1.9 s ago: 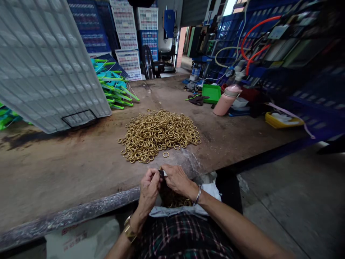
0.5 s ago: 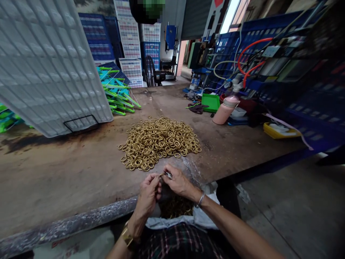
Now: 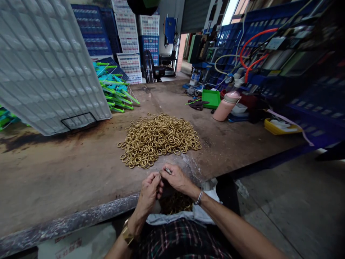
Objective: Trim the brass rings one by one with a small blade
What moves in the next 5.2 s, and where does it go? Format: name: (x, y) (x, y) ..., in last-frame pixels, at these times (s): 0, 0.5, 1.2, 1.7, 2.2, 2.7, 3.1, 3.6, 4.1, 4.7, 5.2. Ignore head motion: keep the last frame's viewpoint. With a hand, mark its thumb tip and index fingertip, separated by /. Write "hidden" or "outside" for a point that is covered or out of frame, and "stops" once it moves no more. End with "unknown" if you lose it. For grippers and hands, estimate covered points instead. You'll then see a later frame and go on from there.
small blade: (168, 170) (167, 175) (169, 167) (177, 153) (182, 157) (177, 165) (174, 172) (173, 171) (169, 178) (198, 147) (186, 147)
handful of brass rings: hidden hidden (157, 195) (155, 187) (155, 186) (160, 187) hidden hidden hidden (171, 210) hidden
brass ring: hidden hidden hidden hidden (174, 163) (172, 169) (166, 174) (167, 175) (167, 177) hidden hidden
left hand: (161, 174)/(161, 178) (161, 174)/(161, 178) (161, 178)/(161, 183) (158, 173)/(159, 175) (160, 172)/(159, 174) (164, 171)/(162, 171) (164, 173)/(163, 177) (167, 175)/(167, 179) (166, 175)/(166, 181) (177, 199)/(177, 201) (167, 195)/(164, 193)
right hand: (162, 171)/(164, 176) (167, 176)/(164, 178) (175, 171)/(170, 167) (179, 155)/(178, 152) (179, 158)/(177, 156) (174, 167)/(174, 166) (168, 172)/(168, 174) (168, 170)/(169, 175) (173, 182)/(168, 180) (197, 147)/(196, 145) (184, 147)/(184, 142)

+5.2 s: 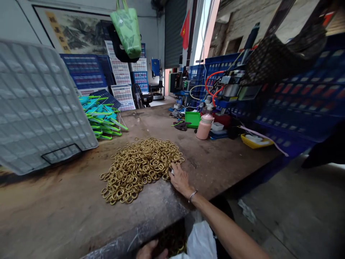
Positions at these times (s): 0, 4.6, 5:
small blade: (172, 171) (148, 145) (190, 181)
pile of brass rings: (141, 166) (142, 176) (144, 175)
left hand: (155, 235)/(153, 232) (128, 148)/(133, 150) (102, 197)/(98, 189)
right hand: (170, 171)/(170, 166) (152, 147)/(145, 148) (185, 178)/(180, 175)

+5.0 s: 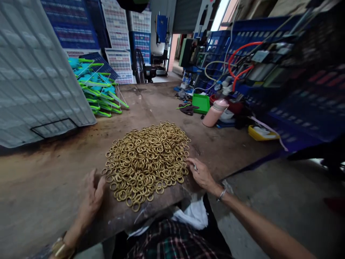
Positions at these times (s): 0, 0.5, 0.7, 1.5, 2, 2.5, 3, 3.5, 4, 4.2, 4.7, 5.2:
small blade: (195, 168) (170, 190) (168, 189) (181, 183) (178, 200) (175, 206) (168, 210) (168, 211) (171, 187) (170, 185) (176, 191) (171, 199)
brass ring: hidden hidden hidden hidden (166, 201) (165, 213) (166, 211) (167, 213) (165, 223) (160, 228) hidden hidden
brass ring: hidden hidden hidden hidden hidden hidden hidden hidden hidden hidden (166, 193) (162, 204)
left hand: (105, 178)/(100, 169) (151, 198)/(133, 177) (154, 193)/(136, 173) (156, 199)/(151, 186) (164, 201)/(163, 206) (167, 215)/(167, 219) (166, 215)/(166, 219) (169, 222)/(167, 228) (167, 219)/(167, 218) (163, 213)/(163, 215) (164, 205)/(161, 200) (163, 207)/(163, 207)
right hand: (190, 165)/(185, 161) (168, 192)/(167, 182) (168, 191)/(165, 184) (174, 181)/(172, 184) (169, 197)/(167, 201) (166, 205)/(166, 211) (171, 212)/(165, 210) (172, 212)/(165, 208) (170, 189)/(172, 184) (170, 188)/(171, 183) (169, 190)/(169, 192) (163, 198)/(166, 205)

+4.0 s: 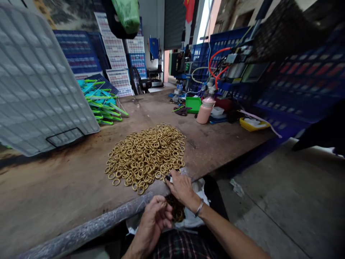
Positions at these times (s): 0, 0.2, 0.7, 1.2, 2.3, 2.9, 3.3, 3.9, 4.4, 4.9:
small blade: (170, 178) (168, 177) (173, 179) (168, 185) (168, 186) (159, 182) (168, 182) (163, 187) (161, 194) (163, 182)
brass ring: hidden hidden (164, 182) (160, 190) (169, 200) (153, 213) hidden hidden hidden hidden
left hand: (165, 201)/(165, 202) (161, 197)/(162, 200) (161, 189)/(160, 188) (161, 192)/(162, 193) (167, 200)/(167, 209) (154, 197)/(156, 202) (153, 188)/(154, 188) (154, 190)/(156, 199) (154, 190)/(155, 199) (156, 197)/(159, 207)
right hand: (169, 180)/(170, 176) (168, 179)/(169, 175) (167, 179)/(167, 182) (161, 185)/(164, 191) (171, 190)/(166, 186) (163, 183)/(158, 179) (158, 182)/(158, 187) (156, 184)/(156, 191) (163, 197)/(159, 195) (165, 186)/(161, 180)

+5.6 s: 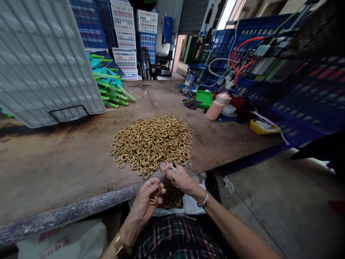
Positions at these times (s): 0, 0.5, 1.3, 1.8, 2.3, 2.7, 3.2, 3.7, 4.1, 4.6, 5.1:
small blade: (175, 168) (172, 172) (171, 172) (168, 176) (163, 184) (163, 185) (162, 186) (149, 179) (150, 175) (162, 166) (167, 172)
brass ring: (163, 170) (161, 182) (162, 182) (160, 182) (160, 182) (159, 183) (159, 184) hidden hidden hidden hidden
brass ring: hidden hidden hidden hidden hidden hidden hidden hidden hidden (153, 175) (159, 179)
handful of brass rings: (154, 196) hidden hidden hidden hidden hidden hidden (136, 207) (128, 197) hidden hidden
left hand: (160, 183)/(158, 182) (160, 179)/(159, 184) (161, 182)/(160, 183) (161, 183)/(161, 190) (160, 182)/(159, 190) (160, 183)/(159, 191) (159, 186)/(158, 195) (141, 187)/(144, 195) (131, 181)/(132, 185) (151, 178)/(154, 174) (159, 178)/(159, 184)
right hand: (165, 169)/(167, 173) (161, 178)/(165, 181) (162, 176)/(162, 181) (161, 177)/(162, 185) (166, 187)/(162, 187) (166, 189)/(161, 186) (165, 190)/(160, 188) (152, 181)/(148, 173) (153, 177)/(148, 173) (153, 170)/(154, 170) (159, 173)/(161, 178)

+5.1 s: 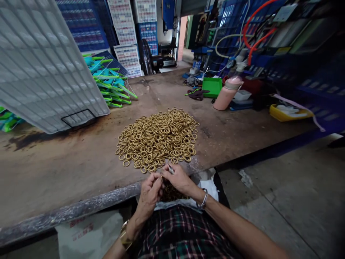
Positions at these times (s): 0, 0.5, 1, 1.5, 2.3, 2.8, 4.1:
small blade: (170, 170) (169, 181) (166, 184) (168, 181) (162, 188) (155, 171) (165, 172)
brass ring: (162, 177) (164, 180) (164, 183) (167, 189) (158, 186) hidden hidden
left hand: (162, 177)/(162, 181) (164, 181)/(162, 185) (164, 183)/(162, 190) (165, 191)/(164, 198) (158, 190)/(157, 197) (140, 185)/(143, 186) (152, 180)/(155, 185)
right hand: (162, 171)/(164, 175) (169, 182)/(165, 182) (171, 187)/(165, 183) (171, 185)/(167, 183) (165, 186)/(162, 185) (157, 174)/(151, 164) (158, 172)/(157, 177)

